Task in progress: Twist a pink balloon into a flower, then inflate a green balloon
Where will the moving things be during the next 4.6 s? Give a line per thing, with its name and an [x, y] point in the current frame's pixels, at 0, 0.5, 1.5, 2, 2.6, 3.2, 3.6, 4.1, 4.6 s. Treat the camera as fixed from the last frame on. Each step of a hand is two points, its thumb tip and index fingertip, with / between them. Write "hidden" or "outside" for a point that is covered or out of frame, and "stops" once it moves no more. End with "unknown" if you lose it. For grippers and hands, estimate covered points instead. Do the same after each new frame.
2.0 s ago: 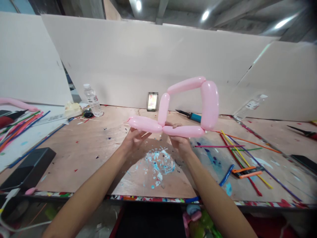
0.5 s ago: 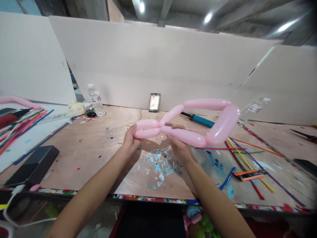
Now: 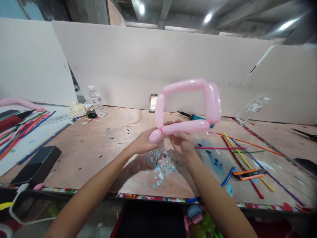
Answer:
pink twisted balloon: [159, 112] [158, 117] [175, 126] [163, 120] [172, 120] [156, 94] [154, 89] [157, 90] [160, 94]
right hand: [174, 133]/[177, 123] [173, 134]/[175, 124] [174, 131]/[179, 119] [172, 133]/[175, 124] [166, 132]/[170, 125] [179, 130]/[179, 126] [176, 129]/[177, 125] [179, 126]/[180, 124] [187, 124]/[182, 128]

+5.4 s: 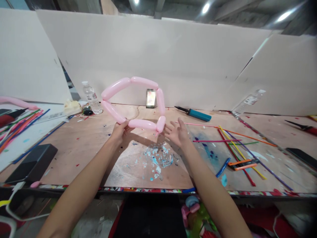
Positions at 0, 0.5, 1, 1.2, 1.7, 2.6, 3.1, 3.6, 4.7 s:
pink twisted balloon: [141, 124] [165, 127] [153, 133] [149, 136] [143, 132] [148, 119] [150, 126] [153, 121] [157, 116]
left hand: [130, 120]/[127, 120] [149, 133]/[153, 135] [145, 132]/[152, 131] [142, 141]/[155, 140] [142, 149]/[156, 148] [155, 131]/[154, 132] [153, 136]/[160, 148] [151, 130]/[159, 140] [160, 140]/[156, 132]
right hand: [178, 119]/[170, 121] [154, 131]/[152, 129] [147, 147]/[147, 140] [145, 158]/[143, 155] [160, 138]/[146, 127] [150, 120]/[161, 118] [155, 139]/[150, 135] unknown

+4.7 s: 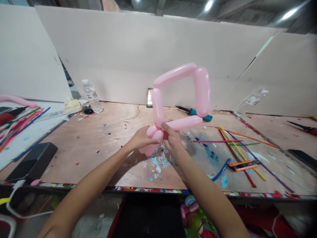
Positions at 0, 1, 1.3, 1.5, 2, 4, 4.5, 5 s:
pink twisted balloon: [159, 116] [172, 113] [169, 113] [165, 115] [153, 118] [155, 125] [148, 122] [152, 120]
left hand: [161, 140]/[158, 132] [166, 143]/[166, 125] [161, 142]/[164, 130] [156, 144]/[152, 122] [145, 121]/[140, 112] [152, 135]/[147, 126] [146, 122]/[143, 120] unknown
right hand: [163, 123]/[168, 123] [174, 119]/[177, 122] [171, 120]/[175, 122] [169, 122]/[174, 120] [158, 131]/[163, 126] [161, 127]/[162, 124] [158, 139]/[152, 126] [161, 134]/[155, 123]

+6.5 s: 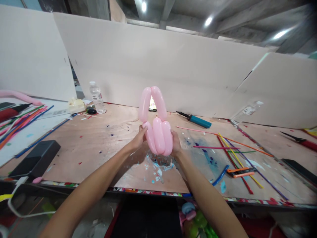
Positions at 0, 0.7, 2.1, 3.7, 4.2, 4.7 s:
pink twisted balloon: [158, 127] [161, 124] [151, 124] [171, 128] [159, 142] [161, 142]
left hand: [147, 125]/[150, 127] [149, 126]/[152, 123] [157, 142]/[156, 129] [166, 152]/[166, 134] unknown
right hand: [171, 129]/[161, 131] [169, 134]/[159, 129] [150, 146]/[155, 129] [170, 127]/[168, 122] [171, 129]/[155, 117] [174, 126]/[154, 113]

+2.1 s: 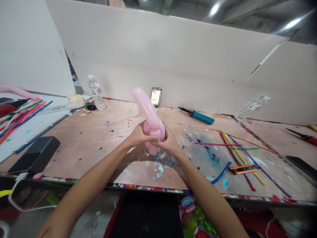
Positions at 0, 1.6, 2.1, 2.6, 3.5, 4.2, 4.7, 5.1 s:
pink twisted balloon: [152, 120] [173, 124] [160, 139] [162, 139] [167, 122] [161, 128] [172, 121] [174, 125]
left hand: [158, 139]/[157, 126] [167, 149]/[167, 131] unknown
right hand: [151, 142]/[156, 125] [172, 123]/[169, 118] [173, 125]/[156, 113] [176, 122]/[155, 108] [155, 127]/[153, 121] [156, 130]/[153, 128] [174, 118]/[171, 112] [177, 125]/[166, 116]

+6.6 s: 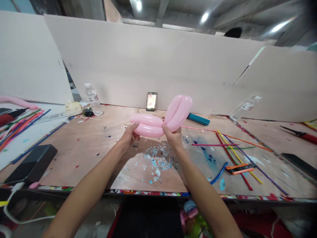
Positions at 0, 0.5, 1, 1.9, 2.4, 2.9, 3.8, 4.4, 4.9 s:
pink twisted balloon: [163, 125] [153, 128] [169, 125] [166, 126] [158, 123] [154, 123] [150, 128] [148, 133] [150, 132]
left hand: [139, 122]/[139, 129] [140, 125]/[138, 127] [145, 136]/[147, 124] [153, 143]/[155, 129] [149, 133]/[138, 115] [142, 124]/[145, 123] [138, 126]/[140, 124] [140, 127]/[142, 123] [139, 125]/[141, 121]
right hand: [162, 125]/[164, 119] [156, 132]/[161, 116] [177, 120]/[174, 116] [172, 122]/[170, 117] [171, 120]/[170, 119] unknown

